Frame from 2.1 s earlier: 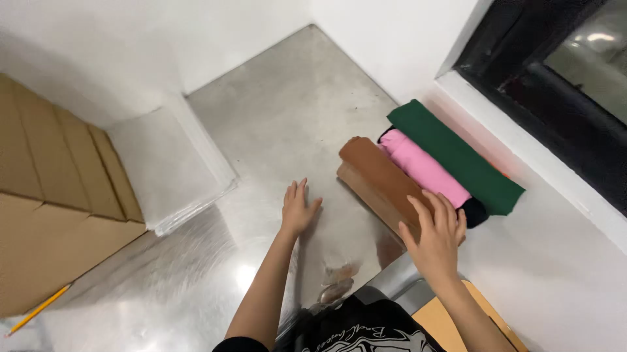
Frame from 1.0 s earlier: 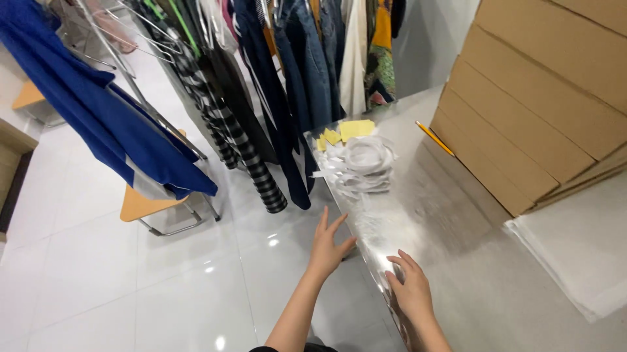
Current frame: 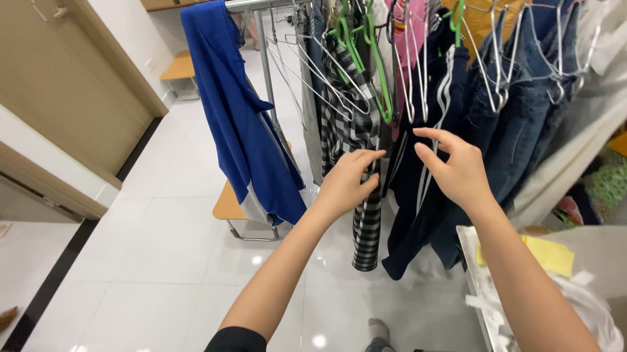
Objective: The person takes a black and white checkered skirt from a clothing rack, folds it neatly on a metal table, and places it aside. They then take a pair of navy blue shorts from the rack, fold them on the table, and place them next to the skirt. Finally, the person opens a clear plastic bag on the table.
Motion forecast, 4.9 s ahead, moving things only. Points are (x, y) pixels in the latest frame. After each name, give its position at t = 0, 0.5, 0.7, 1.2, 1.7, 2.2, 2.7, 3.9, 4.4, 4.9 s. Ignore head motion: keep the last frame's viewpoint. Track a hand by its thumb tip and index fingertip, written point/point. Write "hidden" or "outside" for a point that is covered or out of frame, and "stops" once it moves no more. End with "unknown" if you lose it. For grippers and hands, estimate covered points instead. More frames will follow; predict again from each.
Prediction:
black and white checkered pants: (355, 147) (359, 159) (356, 165) (348, 170) (341, 195) (339, 228) (355, 247) outside outside outside
green plastic hanger: (347, 51) (347, 51) (342, 46) (348, 75) (361, 63) (346, 82) (346, 82) hidden hidden hidden
left hand: (371, 173)/(381, 150) (369, 107)/(358, 66) (365, 112)/(347, 87) (357, 136)/(354, 140) (338, 130)/(329, 136) (348, 146)/(342, 153) (352, 191)/(349, 185) outside outside outside
right hand: (418, 144)/(416, 132) (366, 71)/(358, 62) (352, 78)/(346, 74) (353, 68)/(345, 71) (368, 37)/(350, 42) (371, 115)/(369, 99) (361, 200)/(358, 189) unknown

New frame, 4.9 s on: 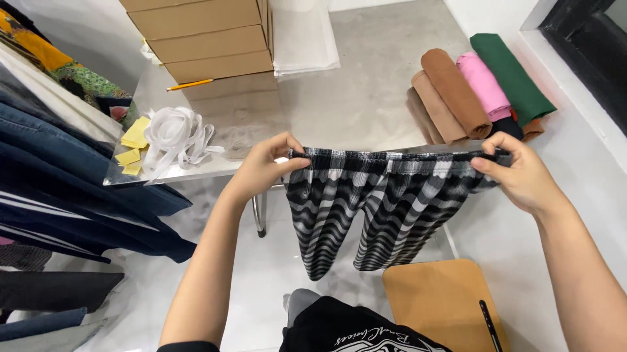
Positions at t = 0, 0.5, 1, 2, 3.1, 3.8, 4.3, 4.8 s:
black and white checkered pants: (382, 196) (376, 200) (374, 196) (371, 222) (350, 201) (383, 196) (437, 195) (451, 182)
left hand: (307, 161)/(299, 157) (349, 167)/(340, 166) (380, 186)/(371, 176) (365, 198)/(357, 151) (373, 160)/(371, 144) (323, 193)/(321, 198) (371, 205)/(369, 192) (365, 188)/(362, 183)
right hand: (473, 161)/(492, 159) (418, 158)/(419, 153) (389, 167)/(389, 142) (393, 175)/(384, 145) (393, 154)/(382, 129) (378, 149)/(388, 136) (474, 138)/(487, 125) (510, 118)/(527, 112)

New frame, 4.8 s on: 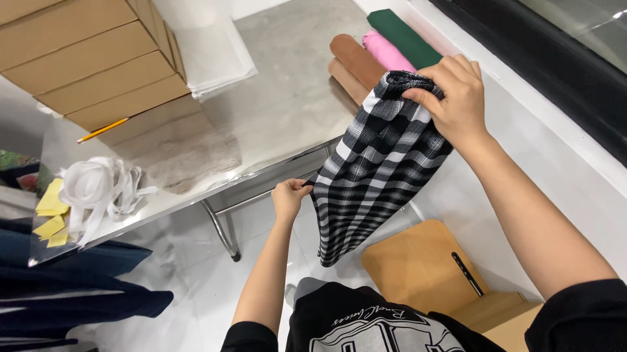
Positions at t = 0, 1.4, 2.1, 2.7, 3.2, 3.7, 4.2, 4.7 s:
black and white checkered pants: (380, 161) (289, 105) (278, 67) (290, 85) (286, 83) (292, 83) stops
left hand: (311, 187)/(307, 183) (240, 152)/(240, 160) (232, 115)/(237, 119) (260, 100)/(240, 102) (254, 104)/(249, 110) (272, 94)/(266, 96) (282, 91)/(267, 88) (288, 97)/(266, 87)
right hand: (403, 90)/(417, 81) outside outside (267, 38)/(280, 38) (267, 35)/(269, 30) (277, 33)/(275, 28) (275, 47)/(277, 43) (276, 43)/(274, 46)

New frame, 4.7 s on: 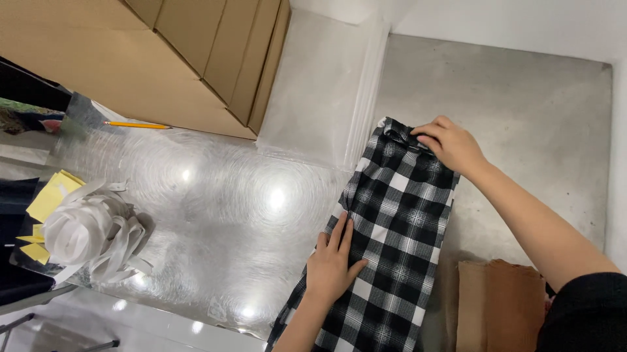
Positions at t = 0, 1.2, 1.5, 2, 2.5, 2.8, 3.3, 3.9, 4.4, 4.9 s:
black and white checkered pants: (387, 240) (379, 252) (374, 262) (372, 267) (369, 290) (364, 293) (361, 292) (354, 306) (352, 311) (348, 318)
left hand: (367, 261)/(349, 221) (365, 263)/(350, 226) (363, 263)/(352, 228) (360, 267)/(352, 231) (358, 253)/(353, 225) (338, 228)/(337, 227) (344, 230)/(337, 224) (322, 255)/(319, 249) (296, 282)/(305, 272) (308, 276)/(302, 256)
right hand: (419, 138)/(413, 133) (408, 179)/(409, 159) (400, 204)/(399, 189) (399, 210)/(407, 189) (384, 243)/(388, 230) (391, 246)/(390, 232) (392, 250)/(399, 226) (387, 281)/(390, 276) (363, 275)/(368, 262) (357, 293)/(357, 283)

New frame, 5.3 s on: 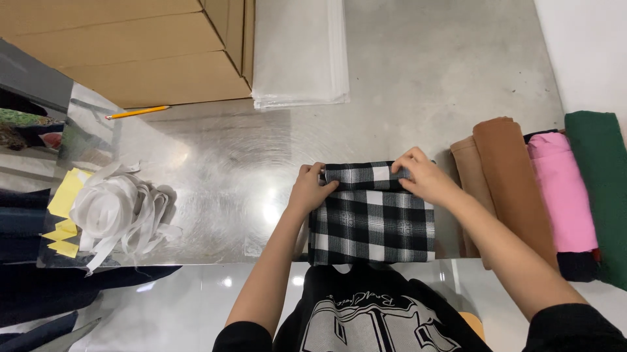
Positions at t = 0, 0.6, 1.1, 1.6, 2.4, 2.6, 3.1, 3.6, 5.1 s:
black and white checkered pants: (370, 213) (369, 210) (362, 213) (359, 219) (354, 222) (353, 223) (353, 212) (354, 217) (352, 217)
left hand: (337, 185)/(327, 170) (327, 173)/(327, 164) (316, 173)/(315, 178) (316, 197)/(314, 192) (314, 205)/(322, 199) (323, 212)/(322, 202) (317, 177)/(322, 156) (316, 191)/(318, 188) (321, 195)/(320, 192)
right hand: (401, 181)/(394, 173) (408, 179)/(408, 158) (411, 189)/(408, 181) (396, 192)/(398, 174) (401, 216)/(394, 207) (391, 206)/(395, 186) (389, 181)/(389, 164) (381, 200)/(391, 193) (371, 196)/(370, 172)

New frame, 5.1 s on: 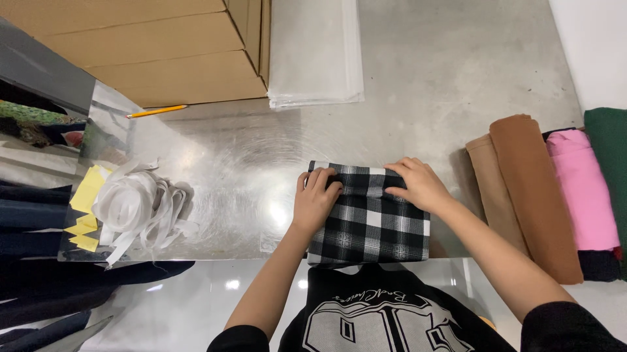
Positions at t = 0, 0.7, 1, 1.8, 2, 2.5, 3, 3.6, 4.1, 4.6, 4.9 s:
black and white checkered pants: (368, 212) (369, 214) (369, 215) (364, 212) (365, 212) (363, 206) (363, 208) (361, 200) (358, 192) (359, 199) (354, 197)
left hand: (338, 190)/(337, 186) (343, 189)/(344, 185) (345, 189)/(342, 189) (337, 186)/(343, 177) (337, 194)/(342, 185) (343, 164)/(349, 140) (339, 183)/(344, 164) (336, 173)/(343, 167) (343, 188)/(341, 175) (352, 206)/(355, 179) (352, 210)/(353, 189)
right hand: (387, 191)/(386, 168) (386, 191)/(382, 180) (383, 193)/(387, 165) (386, 191)/(387, 176) (381, 200)/(386, 167) (384, 174)/(378, 145) (375, 180)/(375, 156) (376, 177)/(374, 169) (379, 181)/(377, 158) (381, 192)/(377, 179) (374, 202)/(376, 172)

